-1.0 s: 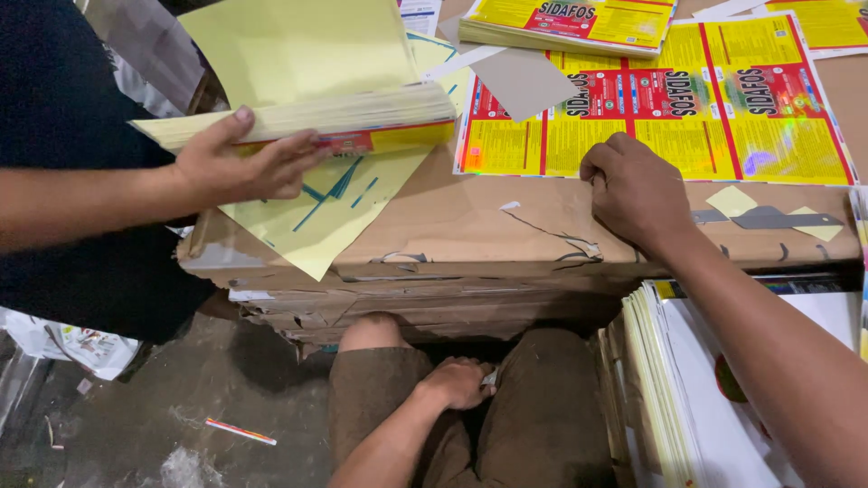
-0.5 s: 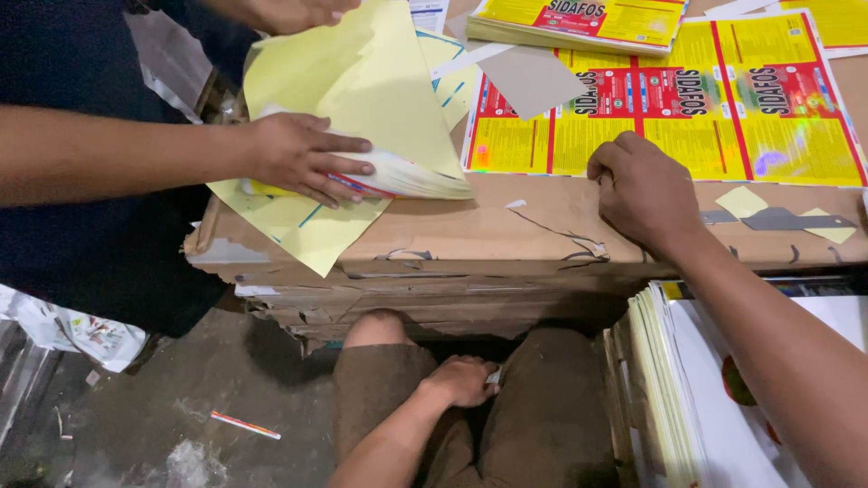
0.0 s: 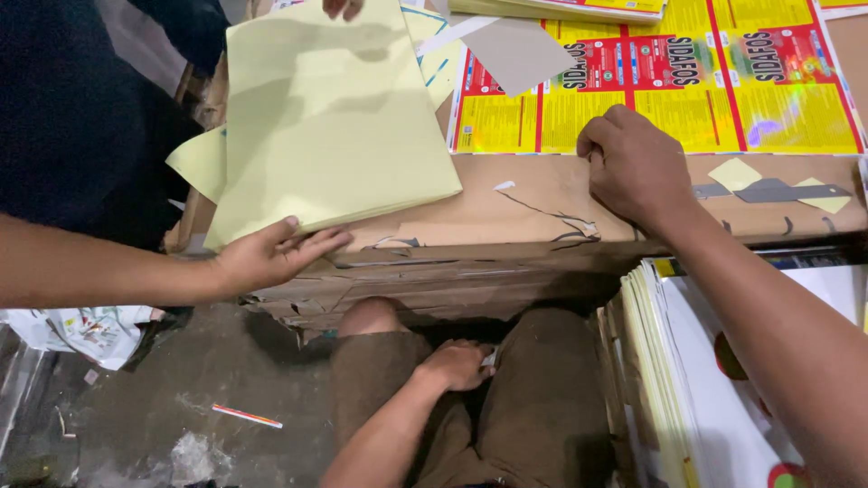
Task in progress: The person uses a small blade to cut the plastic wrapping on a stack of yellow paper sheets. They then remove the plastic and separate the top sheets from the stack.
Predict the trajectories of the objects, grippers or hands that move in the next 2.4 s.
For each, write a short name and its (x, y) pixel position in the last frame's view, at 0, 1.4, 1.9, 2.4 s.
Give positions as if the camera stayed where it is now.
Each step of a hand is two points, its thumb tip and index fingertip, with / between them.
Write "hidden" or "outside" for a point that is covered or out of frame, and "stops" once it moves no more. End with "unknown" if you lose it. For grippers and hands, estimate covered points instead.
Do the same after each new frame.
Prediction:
small pale blade: (490, 361) hidden (488, 386) hidden
left hand: (493, 373)/(487, 355) (515, 386)/(504, 384) (511, 378)/(508, 375) (481, 402)/(480, 397)

